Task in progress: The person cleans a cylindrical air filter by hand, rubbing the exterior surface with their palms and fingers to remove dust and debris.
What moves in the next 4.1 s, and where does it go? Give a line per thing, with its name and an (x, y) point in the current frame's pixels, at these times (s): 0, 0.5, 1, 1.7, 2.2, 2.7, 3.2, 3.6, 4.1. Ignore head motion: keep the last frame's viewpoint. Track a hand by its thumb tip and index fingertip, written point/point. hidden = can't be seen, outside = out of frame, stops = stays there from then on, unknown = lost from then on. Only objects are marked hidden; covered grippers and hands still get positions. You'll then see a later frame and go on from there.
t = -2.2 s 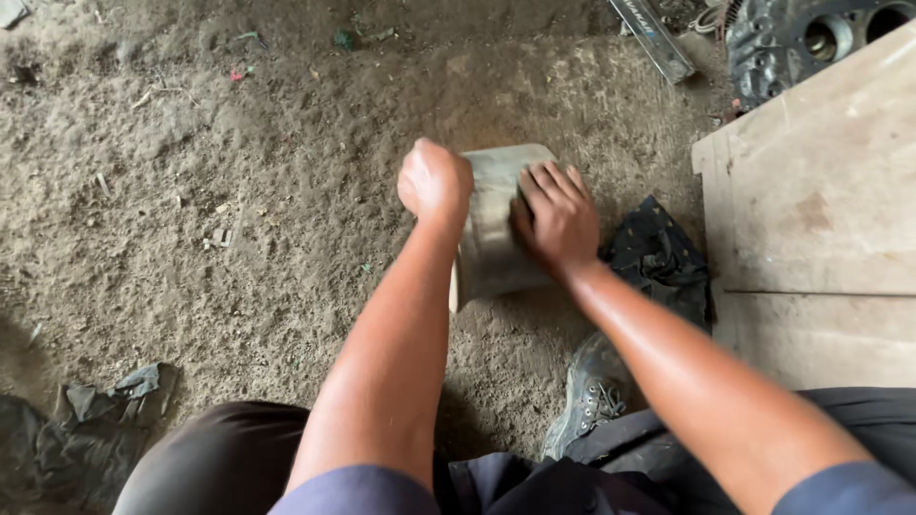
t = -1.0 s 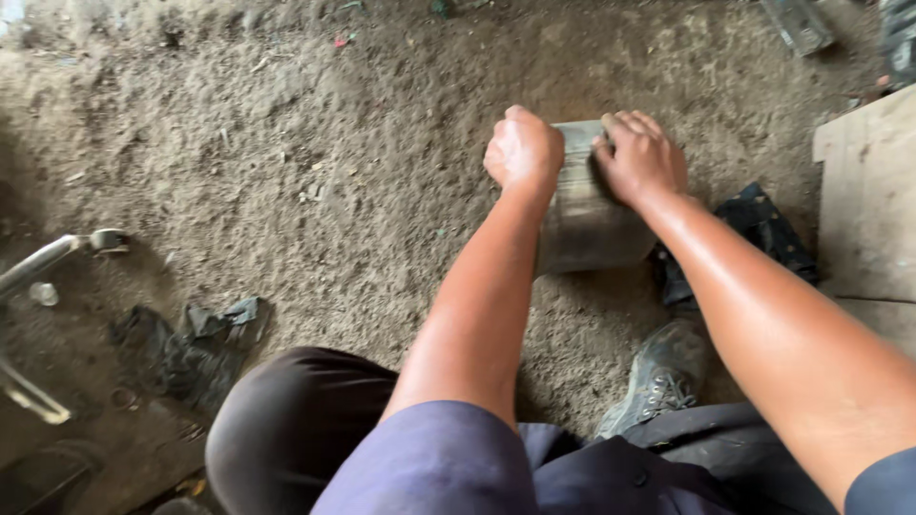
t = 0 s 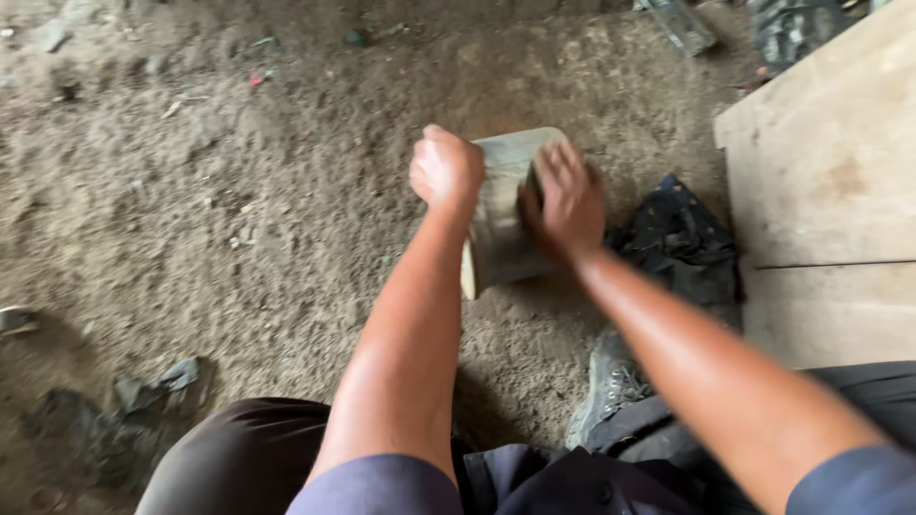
small folded piece of sandpaper: (535, 187) (539, 212) (542, 237) (534, 196) (510, 189) (506, 252) (479, 175) (505, 256) (491, 176)
left hand: (451, 140)/(445, 144) (453, 153)/(443, 153) (458, 132)/(447, 133) (464, 158)/(449, 161) (462, 158)/(450, 164) (451, 144)/(448, 155) (446, 147)/(441, 155) (447, 129)/(437, 135) (454, 145)/(439, 146)
right hand: (523, 187)/(539, 155) (520, 144)/(528, 129) (531, 239)/(550, 197) (524, 192)/(539, 160) (505, 177)/(515, 154) (502, 267)/(505, 225) (480, 162)/(465, 146) (498, 275)/(499, 234) (491, 164)/(496, 152)

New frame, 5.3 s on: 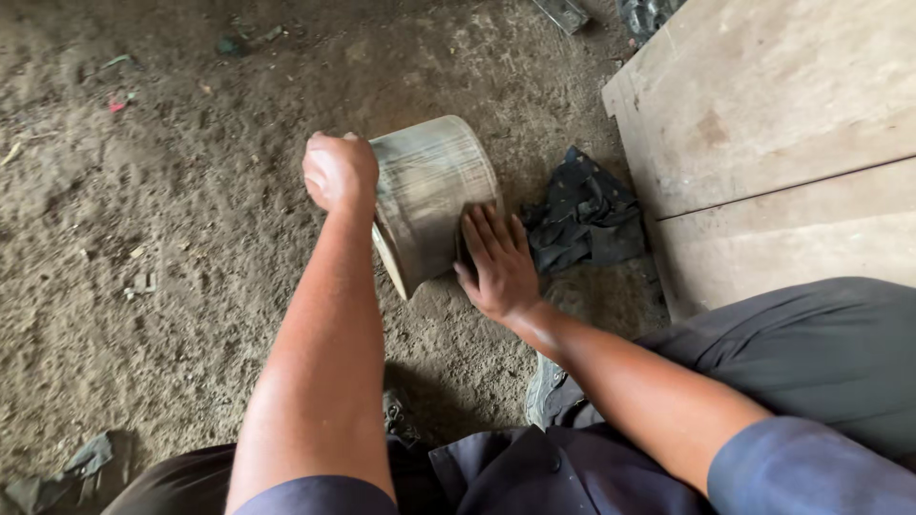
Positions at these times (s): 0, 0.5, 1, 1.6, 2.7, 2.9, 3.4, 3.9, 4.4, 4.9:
gray cylindrical pot-like filter with flared rim: (434, 202) (433, 222) (432, 217) (397, 236) (355, 263) (362, 255) (438, 216) (451, 227) (456, 233) (456, 233)
small folded piece of sandpaper: (468, 246) (438, 149) (467, 240) (461, 206) (463, 220) (464, 213) (506, 194) (494, 155) (449, 193) (453, 191)
left hand: (347, 138)/(340, 149) (358, 168)/(347, 179) (361, 156)/(350, 178) (313, 192)/(304, 220) (261, 307)/(281, 327) (260, 278)/(277, 306) (370, 187)/(352, 200) (381, 197)/(359, 200) (352, 161)/(328, 165) (423, 124)/(422, 110)
right hand: (452, 257)/(465, 207) (420, 154)/(436, 129) (452, 248)/(466, 196) (452, 219)/(457, 171) (464, 199)/(451, 181) (470, 190)/(456, 168) (495, 177)/(486, 163) (473, 158)/(492, 111) (424, 192)/(435, 134) (498, 93)/(477, 84)

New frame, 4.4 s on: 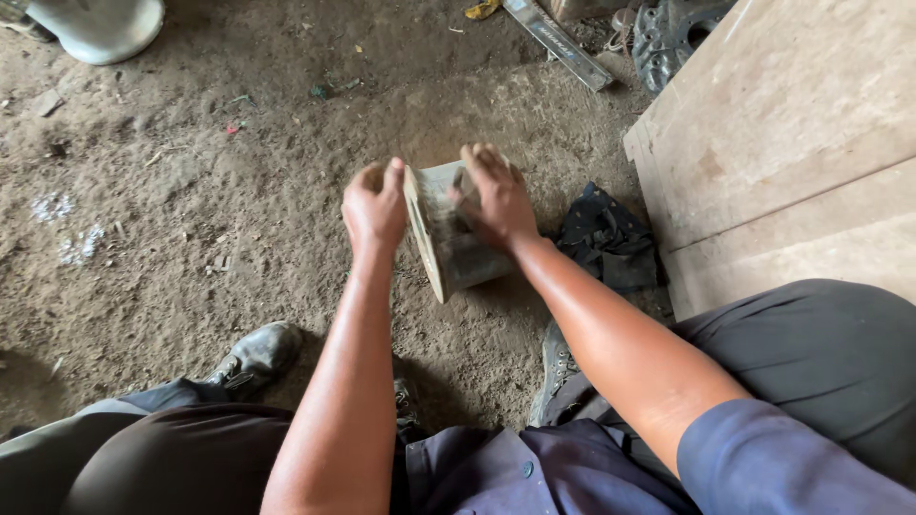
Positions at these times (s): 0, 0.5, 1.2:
left hand: (394, 159)/(378, 166) (451, 135)/(455, 133) (360, 119)/(387, 117)
right hand: (449, 194)/(465, 152) (509, 114)/(500, 114) (586, 108)/(560, 119)

